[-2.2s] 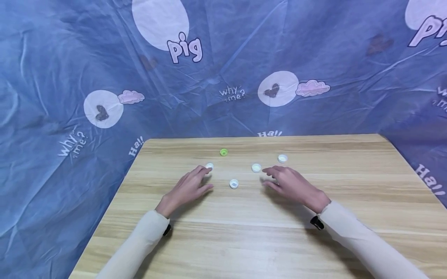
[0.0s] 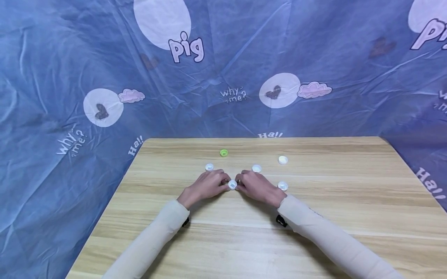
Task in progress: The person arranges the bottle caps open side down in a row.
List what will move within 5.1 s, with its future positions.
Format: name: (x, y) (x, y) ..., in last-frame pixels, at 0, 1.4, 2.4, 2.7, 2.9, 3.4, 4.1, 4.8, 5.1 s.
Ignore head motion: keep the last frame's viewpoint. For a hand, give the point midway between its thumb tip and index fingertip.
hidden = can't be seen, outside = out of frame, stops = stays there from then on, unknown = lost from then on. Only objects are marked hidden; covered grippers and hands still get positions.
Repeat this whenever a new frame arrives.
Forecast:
white bottle cap: (233, 184) (229, 174) stops
left hand: (235, 186) (232, 177) stops
right hand: (240, 187) (237, 176) stops

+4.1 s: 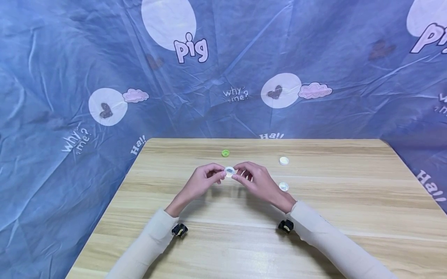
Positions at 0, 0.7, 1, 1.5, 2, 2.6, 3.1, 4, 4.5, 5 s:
white bottle cap: (230, 171) (230, 172) (230, 172) (230, 174) (229, 176) (230, 176) (229, 174) (229, 174) (225, 173) (220, 173)
right hand: (237, 174) (238, 175) (238, 176) (238, 177) (237, 180) (237, 181) (236, 176) (235, 178) (231, 177) (226, 176)

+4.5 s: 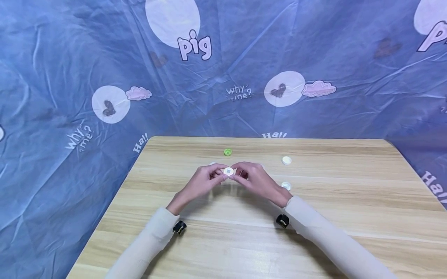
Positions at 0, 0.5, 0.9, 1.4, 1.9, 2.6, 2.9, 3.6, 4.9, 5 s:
white bottle cap: (228, 171) (223, 171) (221, 174) (220, 179) stops
left hand: (232, 174) (227, 174) (225, 177) (224, 181) (225, 182) (222, 183) (216, 176) (213, 167) (219, 168) (221, 168)
right hand: (234, 175) (229, 174) (226, 177) (224, 182) (225, 183) (226, 184) (228, 176) (223, 168) stops

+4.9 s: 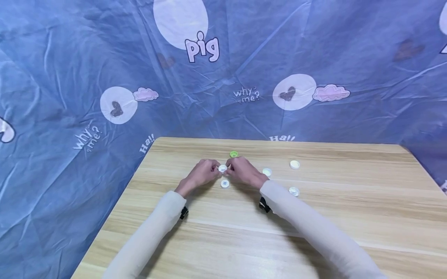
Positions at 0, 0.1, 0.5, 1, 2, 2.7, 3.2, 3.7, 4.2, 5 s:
white bottle cap: (222, 168) (224, 168) (233, 169) (244, 172) (254, 176) (241, 186) (254, 174) stops
left hand: (225, 172) (226, 171) (235, 172) (247, 176) (258, 180) stops
right hand: (229, 171) (230, 171) (239, 172) (251, 175) (262, 180) stops

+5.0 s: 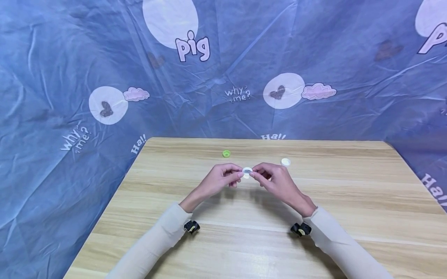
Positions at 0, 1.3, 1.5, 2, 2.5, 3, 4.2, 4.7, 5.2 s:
white bottle cap: (247, 172) (247, 175) (247, 175) (247, 173) (243, 169) (246, 172) (239, 177) (238, 180) (240, 182)
left hand: (248, 175) (248, 179) (248, 179) (249, 176) (247, 173) (249, 174) (241, 178) (241, 182) (243, 186)
right hand: (256, 175) (255, 179) (255, 179) (255, 177) (253, 174) (252, 176) (244, 179) (244, 183) (244, 186)

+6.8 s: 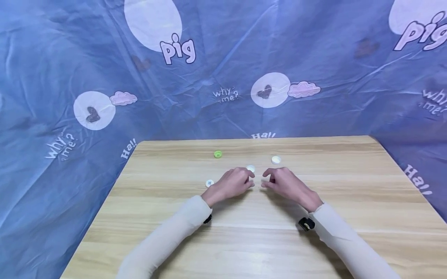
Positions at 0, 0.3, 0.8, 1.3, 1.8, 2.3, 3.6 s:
white bottle cap: (276, 186) (276, 186) (276, 186) (276, 186) (274, 186) (271, 184) (268, 166)
left hand: (259, 181) (267, 183) (272, 188) (274, 190) (275, 190) (275, 186) (267, 169)
right hand: (268, 182) (280, 183) (285, 188) (285, 188) (282, 190) (278, 188) (275, 169)

